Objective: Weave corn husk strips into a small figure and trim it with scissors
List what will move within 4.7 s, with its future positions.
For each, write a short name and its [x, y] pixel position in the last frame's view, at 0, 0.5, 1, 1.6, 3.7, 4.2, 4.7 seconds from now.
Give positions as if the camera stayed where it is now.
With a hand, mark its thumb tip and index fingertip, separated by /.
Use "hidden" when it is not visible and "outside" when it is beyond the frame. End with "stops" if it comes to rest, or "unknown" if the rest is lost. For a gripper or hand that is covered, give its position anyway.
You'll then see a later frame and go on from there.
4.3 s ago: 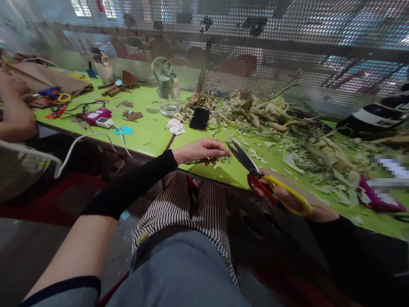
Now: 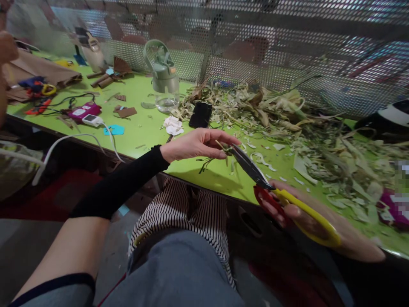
scissors with red and yellow handles: [270, 188] [271, 181] [265, 163] [260, 137] [244, 171] [244, 172] hidden
small woven corn husk figure: [226, 151] [224, 143] [224, 140] [234, 147] [226, 141] [226, 143] [220, 142]
left hand: [227, 157]/[241, 146] [224, 142]/[234, 132] [224, 133]/[227, 123] [231, 137]/[227, 141] [226, 140]/[222, 140] [226, 142]/[222, 142] [221, 137]/[214, 138]
right hand: [279, 203]/[266, 202] [270, 191]/[269, 195] [256, 166]/[257, 173] [234, 148]/[248, 148] [242, 177]/[238, 187] [239, 176]/[241, 190] unknown

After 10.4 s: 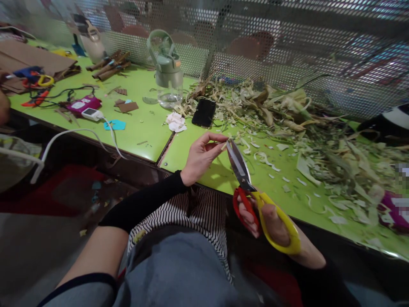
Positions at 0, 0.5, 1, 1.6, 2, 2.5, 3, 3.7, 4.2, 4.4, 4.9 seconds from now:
scissors with red and yellow handles: [249, 188] [251, 191] [257, 176] [262, 163] [264, 156] stops
small woven corn husk figure: [225, 143] [226, 143] [227, 147] [244, 153] [248, 158] [249, 167] [243, 159] [235, 153] [236, 154] [235, 156] [236, 159]
left hand: [229, 143]/[224, 140] [230, 145]/[224, 142] [227, 143]/[227, 139] [244, 152]/[243, 146] [251, 157]/[240, 161] [255, 172]/[243, 168] [248, 158]/[241, 154] [232, 145]/[232, 149] [236, 152]/[239, 146] [235, 158]/[238, 148] [238, 157]/[232, 156]
right hand: [266, 205]/[245, 209] [252, 199]/[244, 208] unknown

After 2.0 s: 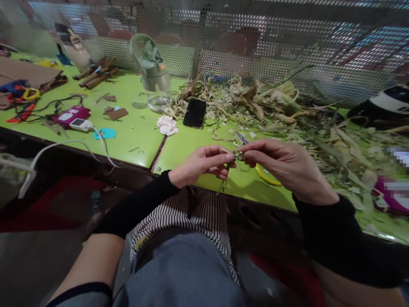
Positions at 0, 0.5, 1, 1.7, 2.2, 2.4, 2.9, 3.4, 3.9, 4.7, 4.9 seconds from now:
small woven corn husk figure: [237, 157] [238, 166] [233, 158] [226, 152] [226, 153] [225, 156] [227, 158] [230, 167] [229, 161] stops
left hand: [239, 156]/[231, 160] [245, 171]/[234, 167] [237, 157]/[232, 152] [222, 144]/[223, 148] [225, 152]/[228, 145] [225, 157]/[227, 147] [228, 156]/[223, 155] [226, 163]/[219, 169] [232, 158]/[224, 154] [229, 156]/[229, 153] [229, 161]/[226, 156]
right hand: [239, 152]/[235, 154] [237, 157]/[232, 157] [230, 158]/[232, 159] [223, 153]/[224, 159] [225, 156]/[225, 163] [225, 159]/[225, 165] [231, 157]/[227, 155] [238, 160]/[234, 167] [233, 155]/[231, 158] [235, 154]/[236, 153] [235, 156]/[236, 157]

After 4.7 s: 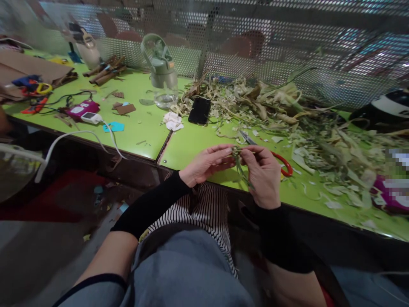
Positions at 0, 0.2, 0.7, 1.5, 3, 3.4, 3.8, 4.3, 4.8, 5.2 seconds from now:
scissors with red and yellow handles: [258, 148] [258, 148] [258, 148] [258, 148] [262, 152] [273, 146] [260, 141] stops
small woven corn husk figure: [236, 153] [236, 154] [233, 158] [238, 133] [239, 133] [241, 128] [235, 126] stops
left hand: [233, 150]/[233, 147] [233, 155]/[231, 151] [236, 160]/[230, 156] [241, 134]/[236, 134] [240, 129]/[237, 128] [236, 121]/[234, 121] [230, 118]/[229, 117] [235, 122]/[232, 119] stops
right hand: [239, 148]/[240, 148] [239, 150]/[240, 152] [235, 156]/[237, 159] [240, 129]/[240, 135] [262, 163]/[270, 162] [272, 154]/[278, 157] [257, 144]/[256, 154] [257, 136]/[252, 152] [255, 138]/[252, 154] [255, 139]/[253, 153]

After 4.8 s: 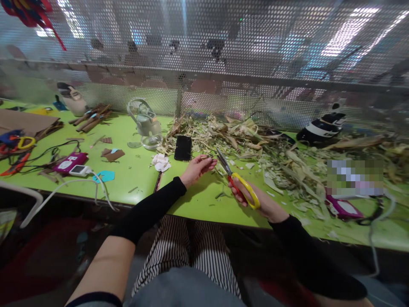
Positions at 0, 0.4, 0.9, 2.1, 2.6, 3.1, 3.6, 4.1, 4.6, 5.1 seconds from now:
scissors with red and yellow handles: [231, 175] [233, 175] [239, 175] [234, 177] [234, 177] [237, 177] [241, 179] [246, 174] stops
right hand: [228, 178]/[230, 187] [229, 177]/[230, 186] [239, 175]/[235, 187] [233, 179]/[231, 190] [234, 179]/[232, 190] [231, 181]/[235, 190] [232, 185]/[239, 192] [243, 170]/[248, 169] [220, 161]/[219, 164] [215, 161]/[215, 164]

